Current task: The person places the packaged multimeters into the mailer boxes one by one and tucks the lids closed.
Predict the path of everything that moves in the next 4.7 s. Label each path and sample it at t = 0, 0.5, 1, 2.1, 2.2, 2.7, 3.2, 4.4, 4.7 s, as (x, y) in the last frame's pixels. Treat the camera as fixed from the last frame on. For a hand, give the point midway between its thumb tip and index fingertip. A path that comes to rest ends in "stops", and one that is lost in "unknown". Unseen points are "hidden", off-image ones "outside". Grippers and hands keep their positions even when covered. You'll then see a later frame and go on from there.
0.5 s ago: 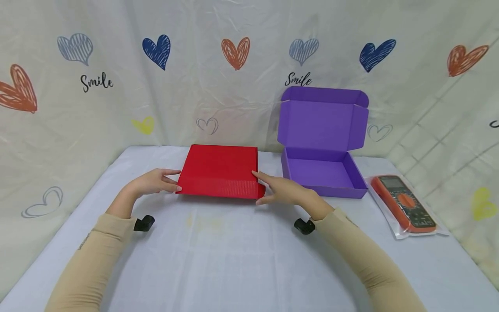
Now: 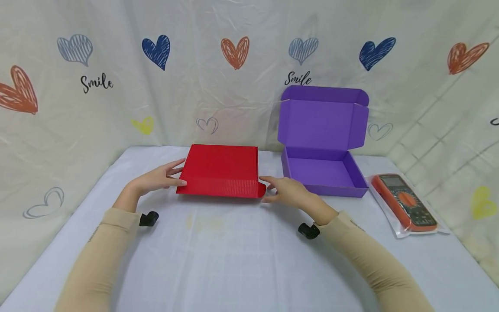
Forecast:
right hand: (267, 191) (267, 193) (266, 193) (265, 197) (266, 197) (264, 198) (262, 199) (262, 187) (259, 183)

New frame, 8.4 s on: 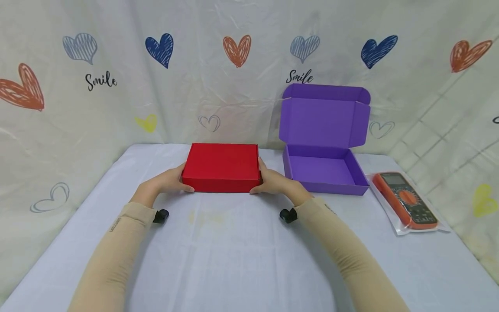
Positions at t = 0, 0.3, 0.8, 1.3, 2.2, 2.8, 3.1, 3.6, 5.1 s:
left hand: (200, 174) (198, 172) (198, 172) (196, 172) (196, 169) (212, 150) (231, 137) (268, 137) unknown
right hand: (261, 173) (260, 173) (256, 175) (254, 174) (258, 177) (285, 167) (312, 156) (360, 144) (401, 178)

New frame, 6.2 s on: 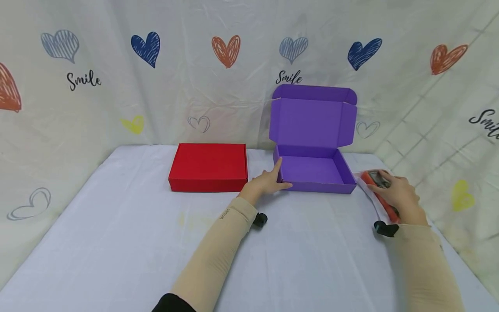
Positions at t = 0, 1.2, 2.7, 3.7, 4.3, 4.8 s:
orange multimeter in plastic bag: (388, 196) (396, 187) (359, 166) (331, 160) (321, 159) (315, 160)
right hand: (384, 177) (393, 167) (351, 154) (319, 154) (309, 157) (305, 160)

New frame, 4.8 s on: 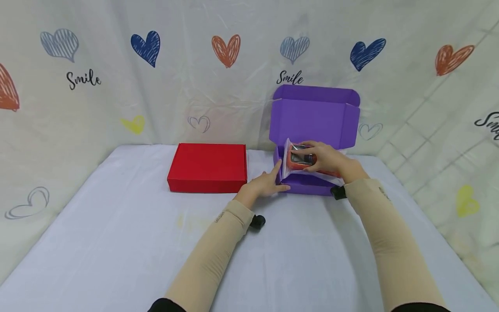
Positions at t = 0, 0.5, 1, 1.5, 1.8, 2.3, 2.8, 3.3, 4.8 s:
orange multimeter in plastic bag: (315, 161) (312, 166) (310, 169) (308, 171) stops
right hand: (306, 161) (302, 166) (300, 168) (300, 169) (299, 169) (301, 170) (298, 171) (302, 165) (367, 138)

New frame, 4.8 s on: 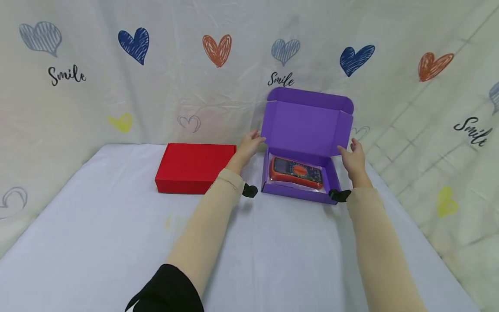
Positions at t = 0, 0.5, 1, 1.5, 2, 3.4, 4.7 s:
purple mailer box: (302, 153) (303, 152) (305, 153) (306, 153) (307, 155) (307, 160) (306, 164)
left hand: (267, 133) (270, 133) (272, 139) (276, 135) (279, 128) (282, 137) (276, 142)
right hand: (355, 140) (356, 138) (353, 145) (355, 146) (360, 142) (358, 146) (368, 151)

